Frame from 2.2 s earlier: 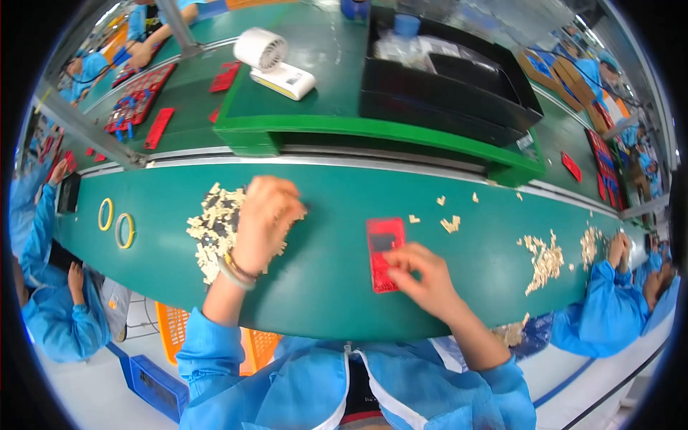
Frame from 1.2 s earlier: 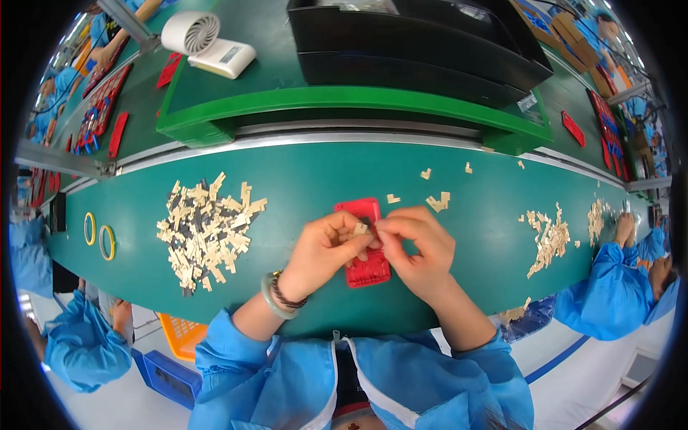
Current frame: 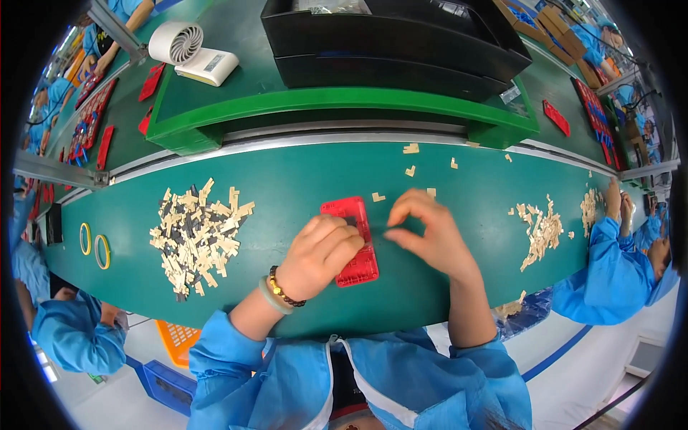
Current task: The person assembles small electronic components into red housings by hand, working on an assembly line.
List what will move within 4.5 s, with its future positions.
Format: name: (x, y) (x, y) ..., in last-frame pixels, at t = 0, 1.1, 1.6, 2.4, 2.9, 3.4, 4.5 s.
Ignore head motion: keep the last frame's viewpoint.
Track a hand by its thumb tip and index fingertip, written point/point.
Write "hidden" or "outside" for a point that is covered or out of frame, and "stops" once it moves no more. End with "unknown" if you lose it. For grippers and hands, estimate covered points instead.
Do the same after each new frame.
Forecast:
small black adhesive piece: (380, 233) (351, 202) (342, 206) (346, 207) (350, 207) hidden hidden
left hand: (356, 254)/(357, 244) (353, 250)/(351, 224) (353, 249)/(351, 223) (352, 255)/(350, 230) (351, 247)/(353, 224) (356, 227)/(359, 200) (318, 244)/(312, 200)
right hand: (391, 228)/(401, 217) (360, 202)/(362, 201) (350, 200)/(354, 203) (352, 203)/(357, 204) (365, 210)/(370, 201) (363, 282)/(369, 260) (510, 194)/(527, 178)

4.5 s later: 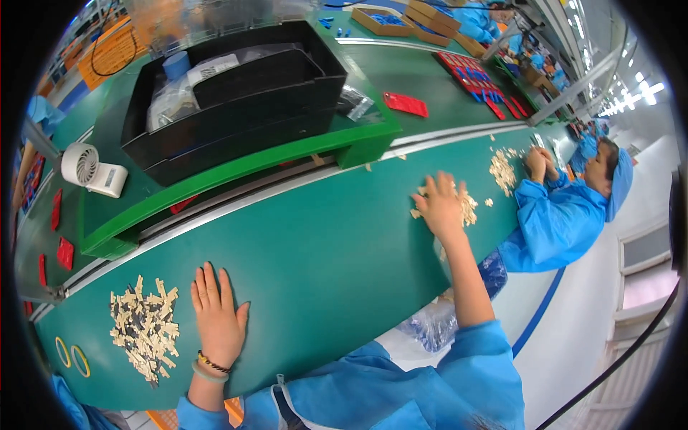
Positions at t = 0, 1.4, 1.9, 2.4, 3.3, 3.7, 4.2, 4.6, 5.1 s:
red phone housing: hidden (284, 180) (284, 180) (284, 180) (258, 175) (252, 186) stops
small black adhesive piece: hidden hidden hidden hidden (163, 262) (261, 272) stops
pile of cream backing paper scraps: (451, 204) hidden hidden hidden hidden (456, 295) stops
left hand: (243, 306)/(222, 270) (485, 288)/(487, 268) (271, 331)/(246, 289) (162, 334)/(123, 318) (161, 263)/(163, 257) (254, 274)/(256, 263) (262, 276)/(264, 271) (261, 278)/(264, 275) (257, 290)/(248, 286)
right hand: (405, 197)/(418, 174) (443, 192)/(439, 177) (462, 224)/(469, 203) (300, 243)/(308, 240) (258, 193)/(248, 181) (264, 249)/(253, 245) (263, 270)/(270, 265) (265, 266)/(262, 259) (278, 264)/(276, 266)

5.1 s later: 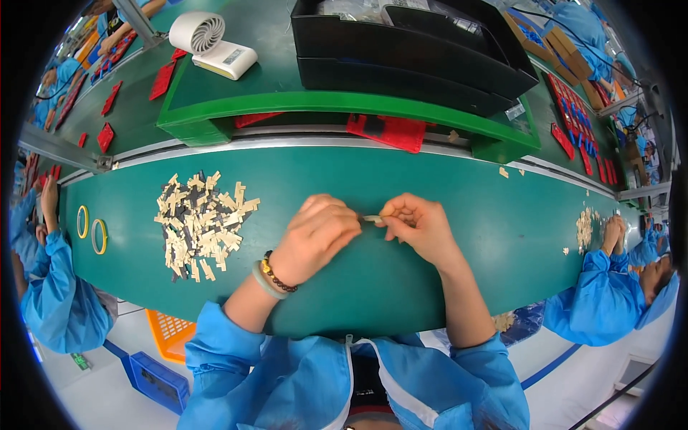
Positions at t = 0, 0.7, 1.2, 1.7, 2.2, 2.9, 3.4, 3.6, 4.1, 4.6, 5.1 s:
red phone housing: (387, 131) (387, 131) (387, 131) (387, 131) (387, 131) (363, 133) (329, 115) (363, 119) hidden hidden hidden
small black adhesive piece: (369, 218) (370, 236) (367, 234) (530, 288) hidden hidden hidden hidden (270, 157) (361, 191) (360, 175)
left hand: (359, 238)/(356, 230) (363, 253)/(370, 244) (362, 242)/(364, 234) (506, 310)/(523, 292) (338, 188)/(340, 161) (264, 99)/(262, 100) (262, 121)/(268, 111) (260, 130)/(263, 116) (265, 167)/(260, 149) (308, 120)/(327, 78) (405, 36)/(424, 33)
right hand: (385, 220)/(383, 221) (371, 248)/(383, 238) (391, 251)/(405, 244) (547, 233)/(562, 215) (550, 154)/(560, 143) (377, 147)/(374, 113) (359, 143)/(349, 113) (296, 131)/(290, 103) (282, 152)/(280, 135) (368, 196)/(371, 190) (365, 187)/(360, 174)

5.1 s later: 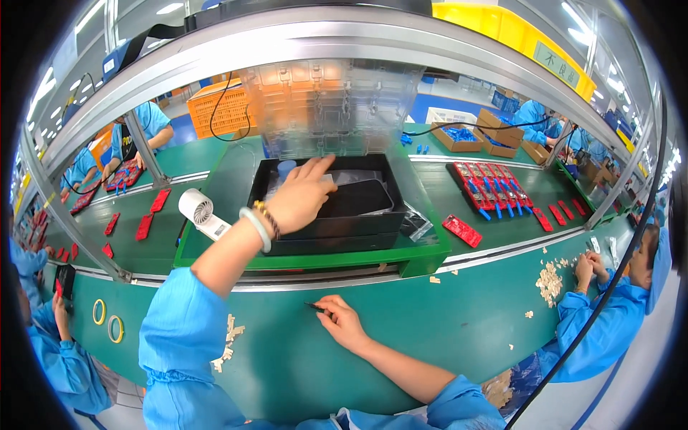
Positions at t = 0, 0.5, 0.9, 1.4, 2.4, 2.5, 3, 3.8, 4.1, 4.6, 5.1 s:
small black adhesive piece: (315, 307) (300, 305) (292, 336) (294, 341) (291, 316) (291, 316) (285, 338) hidden hidden hidden hidden
left hand: (322, 206)/(335, 198) (405, 355)/(420, 341) (400, 367)/(411, 353) (407, 375)/(411, 358) (401, 367)/(407, 356) (400, 369)/(405, 360) (398, 372)/(403, 365) unknown
right hand: (320, 316)/(315, 307) (304, 312)/(299, 304) (302, 339)/(293, 336) (305, 341)/(295, 342) (303, 320)/(292, 321) (302, 321)/(292, 324) (295, 341)/(285, 343) (303, 346)/(293, 347) (299, 348)/(289, 351) (308, 351)/(297, 354) (310, 357)/(300, 361)

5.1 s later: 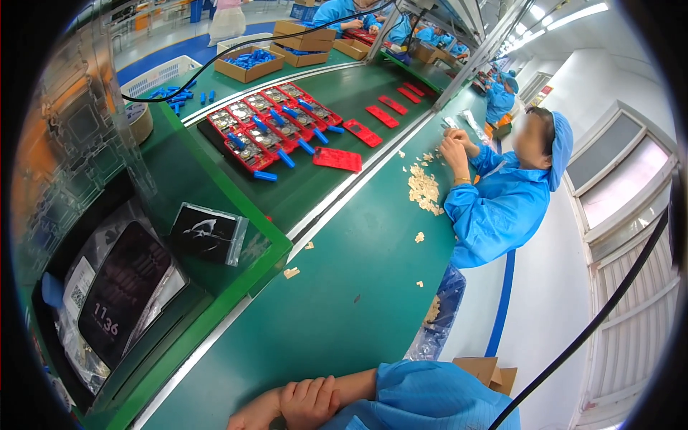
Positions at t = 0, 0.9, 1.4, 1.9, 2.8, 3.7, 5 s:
red phone housing: (362, 132) (362, 132) (362, 132) (359, 135) outside outside outside
left hand: (335, 391)/(331, 382) (338, 388)/(332, 379) (341, 383)/(323, 358) (309, 324)/(294, 292) (298, 407)/(279, 384) (284, 381)/(273, 371) (281, 383)/(269, 370)
right hand: outside outside (297, 313)/(278, 288) (368, 163)/(369, 135) (312, 397)/(293, 385) (259, 346)/(263, 344) (268, 358)/(262, 351)

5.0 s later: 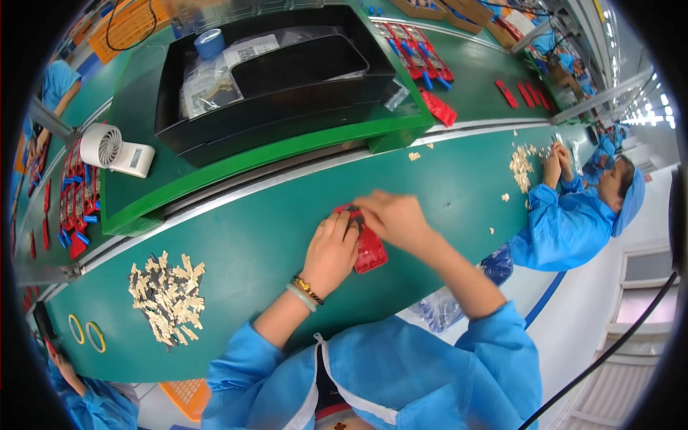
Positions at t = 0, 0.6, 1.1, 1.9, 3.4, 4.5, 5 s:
red phone housing: (361, 238) (383, 230) (426, 201) hidden hidden hidden hidden
red phone housing: (506, 94) (506, 94) (506, 97) (457, 217) (317, 297) stops
small adhesive piece with cream backing: hidden hidden hidden hidden (301, 253) (322, 290) (316, 287)
left hand: (354, 242)/(354, 224) (358, 229)/(352, 202) (399, 271)/(404, 234) (223, 261)/(215, 250) (294, 266)/(297, 262) (318, 294)/(316, 289) (310, 297)/(311, 291)
right hand: (363, 210)/(361, 201) (449, 180)/(451, 165) (510, 114)/(511, 102) (440, 229)/(443, 221) (309, 253)/(305, 237) (332, 298)/(339, 288) (322, 294)/(324, 279)

